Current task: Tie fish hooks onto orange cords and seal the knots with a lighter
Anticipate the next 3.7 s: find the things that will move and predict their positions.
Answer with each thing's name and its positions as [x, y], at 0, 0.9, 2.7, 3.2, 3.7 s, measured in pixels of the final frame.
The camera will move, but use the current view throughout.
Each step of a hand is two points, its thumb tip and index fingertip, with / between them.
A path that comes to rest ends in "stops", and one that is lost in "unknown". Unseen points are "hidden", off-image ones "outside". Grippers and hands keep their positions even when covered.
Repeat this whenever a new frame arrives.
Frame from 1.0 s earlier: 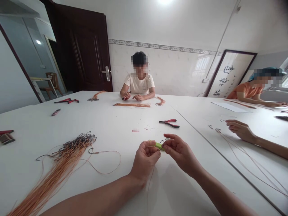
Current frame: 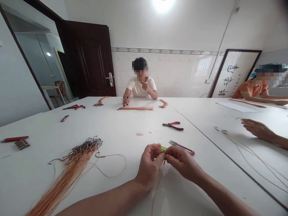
fish hook on orange cord: [164, 161] [165, 158] [247, 128] outside outside
left hand: [165, 153]/[161, 146] [164, 151]/[160, 145] [170, 162]/[168, 149] [173, 166]/[171, 156] [177, 170]/[175, 161]
right hand: [167, 155]/[168, 161] [167, 154]/[169, 159] [253, 127]/[241, 126] unknown

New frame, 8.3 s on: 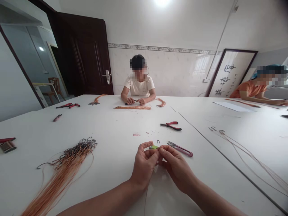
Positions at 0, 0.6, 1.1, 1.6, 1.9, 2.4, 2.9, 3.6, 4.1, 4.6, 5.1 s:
fish hook on orange cord: [159, 149] [159, 149] [159, 149] [159, 149] [159, 149] [159, 152] [158, 152] [159, 150] [159, 149] [172, 139] [157, 153]
left hand: [159, 149]/[153, 144] [160, 152]/[153, 145] [159, 152]/[153, 145] [159, 152]/[153, 145] [159, 153]/[153, 145] [160, 156]/[153, 148] [160, 154]/[153, 147] [161, 152]/[156, 146] [162, 153]/[157, 147] [163, 156]/[159, 150] [155, 148]/[152, 143]
right hand: [162, 149]/[160, 153] [160, 150]/[159, 154] [161, 150]/[159, 153] [162, 148]/[159, 152] [160, 150]/[158, 154] [160, 152]/[158, 157] [161, 153]/[158, 153] [162, 149]/[160, 153] [162, 147]/[160, 153] [175, 137]/[172, 142] [159, 151]/[158, 157]

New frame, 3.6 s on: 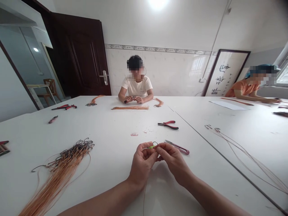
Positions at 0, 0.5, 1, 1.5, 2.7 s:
fish hook on orange cord: [156, 149] [156, 148] [168, 137] [154, 152] [160, 146]
left hand: [157, 150]/[153, 145] [158, 151]/[154, 146] [160, 154]/[155, 149] [151, 147]/[149, 142] [151, 145]/[147, 140]
right hand: [158, 147]/[156, 151] [158, 145]/[156, 151] [170, 136]/[168, 141] [156, 150]/[155, 156] [162, 141]/[162, 147]

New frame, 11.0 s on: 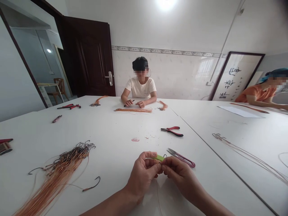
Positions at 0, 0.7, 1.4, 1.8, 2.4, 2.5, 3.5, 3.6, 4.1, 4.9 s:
fish hook on orange cord: [162, 163] [163, 164] [162, 162] [163, 166] [157, 158] [157, 158] [163, 163] [163, 164] [163, 163] [158, 159]
pink-handled thread snips: [182, 158] [182, 158] [182, 158] [182, 158] [178, 156] [177, 156] [175, 164] [174, 164] stops
left hand: [161, 164]/[157, 156] [163, 168]/[159, 159] [160, 166]/[156, 157] [164, 169]/[160, 160] [156, 162]/[153, 153] [156, 162]/[153, 154] [162, 167]/[159, 158] [162, 168]/[159, 159] [163, 167]/[160, 158] [158, 162]/[154, 152]
right hand: [163, 165]/[160, 168] [164, 168]/[164, 171] [170, 160]/[168, 160] [165, 167]/[165, 173] [179, 157]/[176, 151] [178, 157]/[177, 158] [166, 166]/[165, 165] [166, 166]/[167, 170] [165, 166]/[172, 175] [166, 167]/[164, 168]

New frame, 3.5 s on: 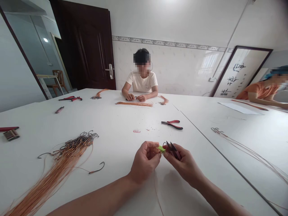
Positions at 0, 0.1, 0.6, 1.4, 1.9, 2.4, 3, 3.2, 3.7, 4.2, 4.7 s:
fish hook on orange cord: [162, 151] [162, 151] [162, 150] [158, 147] [163, 153] [164, 154] [164, 154] [163, 154] [163, 155] [164, 156] [163, 153]
pink-handled thread snips: [174, 151] [173, 151] [171, 151] [172, 152] [172, 152] [172, 152] [178, 146] [177, 146] [173, 145] stops
left hand: [161, 154]/[159, 146] [162, 154]/[159, 147] [163, 153]/[160, 146] [158, 149]/[154, 141] [165, 155]/[161, 145] [166, 155]/[163, 147] [163, 157]/[160, 148] [163, 157]/[160, 148] [164, 157]/[161, 148] [164, 158]/[161, 148] [164, 154]/[161, 145]
right hand: [165, 153]/[164, 152] [165, 152]/[166, 157] [165, 153]/[170, 161] [165, 154]/[163, 155] [166, 153]/[165, 158] [166, 153]/[167, 160] [175, 147]/[174, 147] [175, 147]/[174, 147] [167, 156]/[164, 156] [167, 156]/[164, 157] [168, 153]/[167, 156]

